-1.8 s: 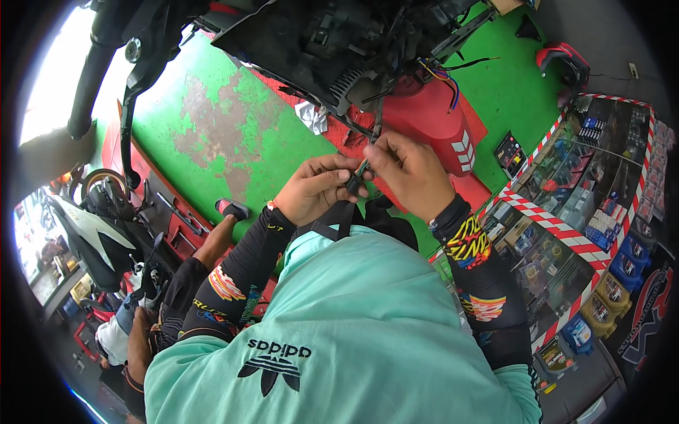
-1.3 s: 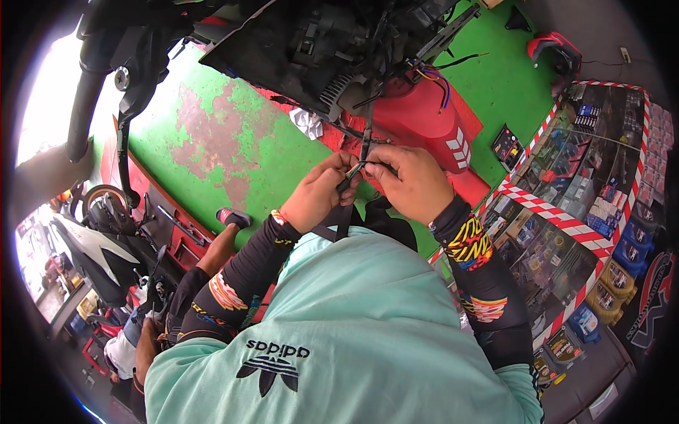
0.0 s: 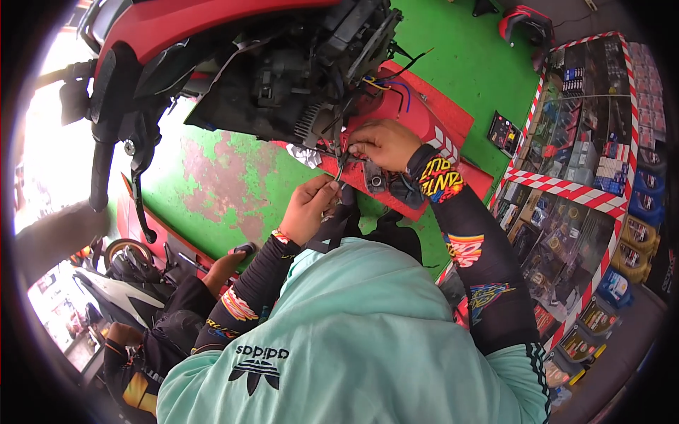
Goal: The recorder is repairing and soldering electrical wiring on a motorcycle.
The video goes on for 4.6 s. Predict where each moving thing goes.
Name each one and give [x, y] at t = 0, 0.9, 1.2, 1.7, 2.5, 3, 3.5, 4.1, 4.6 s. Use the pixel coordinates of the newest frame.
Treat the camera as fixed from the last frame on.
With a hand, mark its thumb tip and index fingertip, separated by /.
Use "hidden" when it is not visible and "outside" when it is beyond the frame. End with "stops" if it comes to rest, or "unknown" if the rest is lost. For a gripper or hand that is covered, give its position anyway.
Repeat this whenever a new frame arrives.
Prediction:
black wiring harness lead with connector: [339, 175] [335, 180] [333, 178] [332, 177] [328, 165] [330, 170] [336, 164] [342, 164] [336, 166]
left hand: [333, 183]/[337, 197] [323, 183]/[340, 182] [324, 180]/[332, 180] [327, 178]/[329, 177] [333, 174]/[334, 170] [336, 185]/[331, 175] [334, 178]/[327, 169] [336, 180]/[337, 170] [331, 182]/[334, 174]
right hand: [354, 150]/[353, 145] [348, 176]/[352, 169] [350, 177]/[356, 170] [345, 183]/[342, 171] [347, 182]/[343, 170] [347, 183]/[344, 170] [345, 170]/[349, 162] [354, 162]/[358, 157] [352, 162]/[354, 161]

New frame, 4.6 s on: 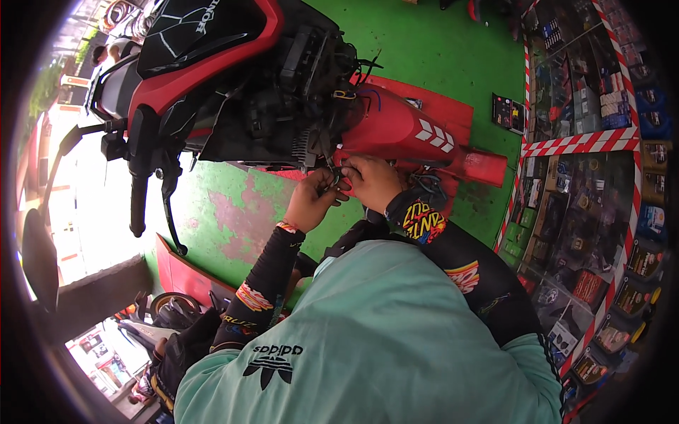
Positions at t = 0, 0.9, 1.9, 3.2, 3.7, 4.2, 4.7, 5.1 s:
black wiring harness lead with connector: [335, 177] [333, 176] [330, 174] [315, 166] [311, 160] hidden hidden hidden
left hand: [335, 193]/[336, 185] [329, 183]/[322, 184] [327, 194]/[326, 190] [320, 174]/[306, 188] [309, 170]/[305, 186] [288, 183]/[284, 179] [342, 161]/[335, 160] [342, 158]/[336, 158]
right hand: [347, 170]/[350, 169] [342, 184]/[341, 179] [430, 205]/[423, 207] [428, 246]/[428, 247] [439, 210]/[442, 209] [443, 194]/[452, 187] [454, 208]/[463, 195] [469, 219]/[474, 218]

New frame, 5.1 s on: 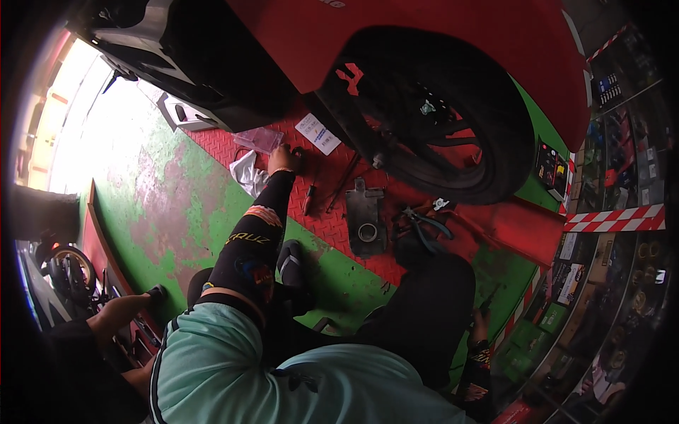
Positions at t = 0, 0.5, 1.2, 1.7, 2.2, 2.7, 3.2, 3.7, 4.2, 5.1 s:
teal-handled wire stripper: [487, 302] [510, 304] [513, 283] [481, 247] [398, 241] [399, 242] [397, 245] [386, 205] [423, 226] [439, 244]
bundle of green wire: [298, 155] [298, 155] [298, 155] [298, 155] [298, 155] [298, 155] [305, 155] [322, 184] [360, 248] [377, 262]
left hand: [299, 150]/[290, 149] [364, 163]/[356, 156] [318, 158]/[312, 157] [265, 188]/[261, 187] [256, 192]/[255, 188] [297, 173]/[290, 168] [305, 154]/[297, 156] [314, 188]/[317, 174] [337, 256]/[343, 224] [332, 264]/[353, 254]
right hand: [476, 309]/[479, 307] [510, 309]/[509, 299] [510, 290]/[515, 270] [475, 268]/[477, 221] [393, 270]/[378, 235] [394, 269]/[381, 238] [383, 279]/[378, 240] [355, 220]/[365, 208] [356, 241]/[367, 218] [377, 252]/[404, 223]

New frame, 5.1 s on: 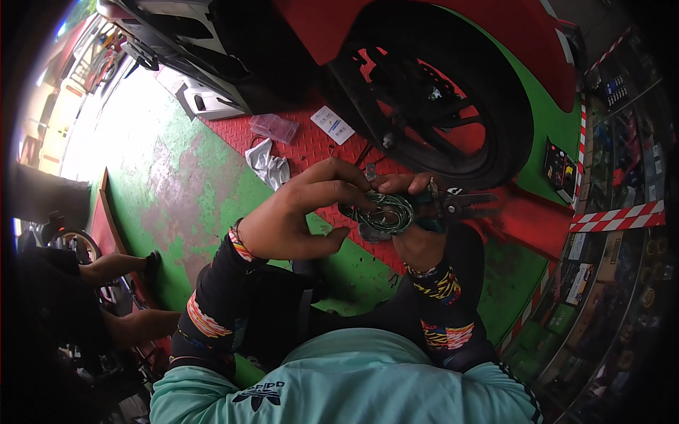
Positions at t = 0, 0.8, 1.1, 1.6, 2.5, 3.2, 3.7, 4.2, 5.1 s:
teal-handled wire stripper: [446, 208] [442, 224] [448, 223] [458, 217] [441, 231] [432, 247] [447, 215] [470, 180] [443, 190]
bundle of green wire: [384, 213] [364, 224] [363, 218] [338, 201] [356, 203] [362, 200] [375, 177] [393, 156] [369, 169]
left hand: [340, 223]/[362, 210] [347, 223]/[356, 213] [344, 228]/[359, 186] [343, 220]/[353, 185] [347, 221]/[354, 179] [330, 216]/[332, 206] [326, 209]/[336, 184] [239, 133]/[265, 135] [277, 136]/[242, 101]
right hand: [385, 215]/[411, 187] [380, 219]/[402, 202] [382, 223]/[413, 202] [401, 214]/[429, 192] [381, 220]/[404, 207] [386, 217]/[407, 207] [407, 191]/[428, 183] [427, 177]/[443, 164] [393, 195]/[408, 179]

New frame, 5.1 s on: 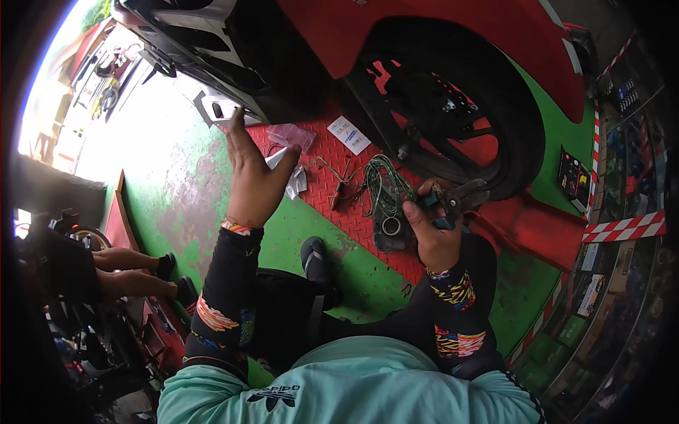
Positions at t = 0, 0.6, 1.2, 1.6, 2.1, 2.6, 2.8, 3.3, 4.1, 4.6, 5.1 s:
teal-handled wire stripper: [455, 201] [456, 201] [459, 202] [458, 202] [466, 196] [489, 191] [482, 190] [460, 180] [374, 204] [381, 203] [394, 197]
bundle of green wire: [382, 182] [382, 188] [383, 188] [383, 188] [384, 196] [368, 175] [361, 171] [370, 169] [349, 218] [362, 229] [353, 232]
left hand: [294, 147]/[259, 112] [367, 217]/[366, 191] [357, 200]/[358, 193] [360, 200]/[355, 195] [328, 203]/[325, 191] [276, 151]/[282, 148] [253, 141]/[259, 140] [189, 142]/[194, 146] [251, 142]/[256, 148] [356, 202]/[367, 184] [352, 192]/[353, 193]
right hand: [407, 206]/[421, 191] [408, 206]/[420, 187] [410, 207]/[421, 191] [414, 202]/[425, 190] [427, 192]/[436, 184] [450, 182]/[461, 176] [444, 184]/[453, 179] [445, 181]/[450, 175] [352, 215]/[360, 206] [368, 213]/[373, 197] [388, 199]/[394, 187]

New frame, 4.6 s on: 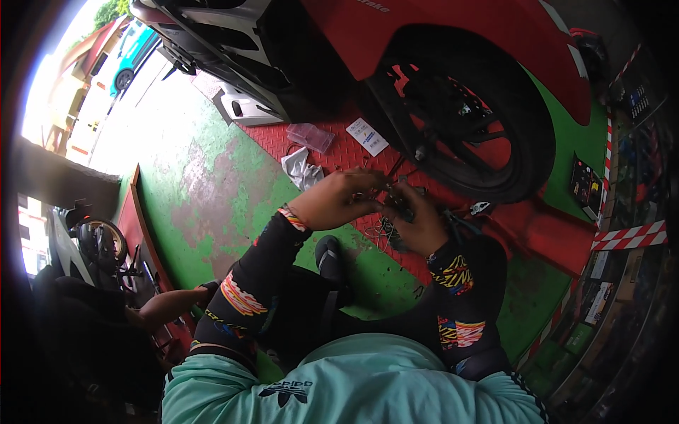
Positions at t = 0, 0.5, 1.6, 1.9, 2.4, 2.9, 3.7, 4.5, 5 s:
teal-handled wire stripper: [398, 201] [410, 195] [378, 211] [380, 211] [380, 210] [382, 206] [419, 189] [426, 195] [427, 193]
bundle of green wire: [379, 226] [369, 229] [387, 199] [391, 199] [391, 198] [392, 199] [364, 187] [358, 187] [384, 219]
left hand: [374, 199]/[386, 182] [370, 190]/[371, 191] [370, 188]/[373, 186] [372, 192]/[373, 190] [374, 191]/[374, 188] [375, 190]/[374, 188] [352, 148]/[353, 147] [259, 119]/[271, 116] [400, 223]/[399, 195]
right hand: [385, 210]/[391, 196] [405, 198]/[411, 186] [370, 228]/[362, 214] [373, 223]/[366, 210] [373, 224]/[368, 213] [374, 223]/[370, 219] [395, 206]/[399, 192] [398, 219]/[405, 204] [401, 207]/[406, 197]

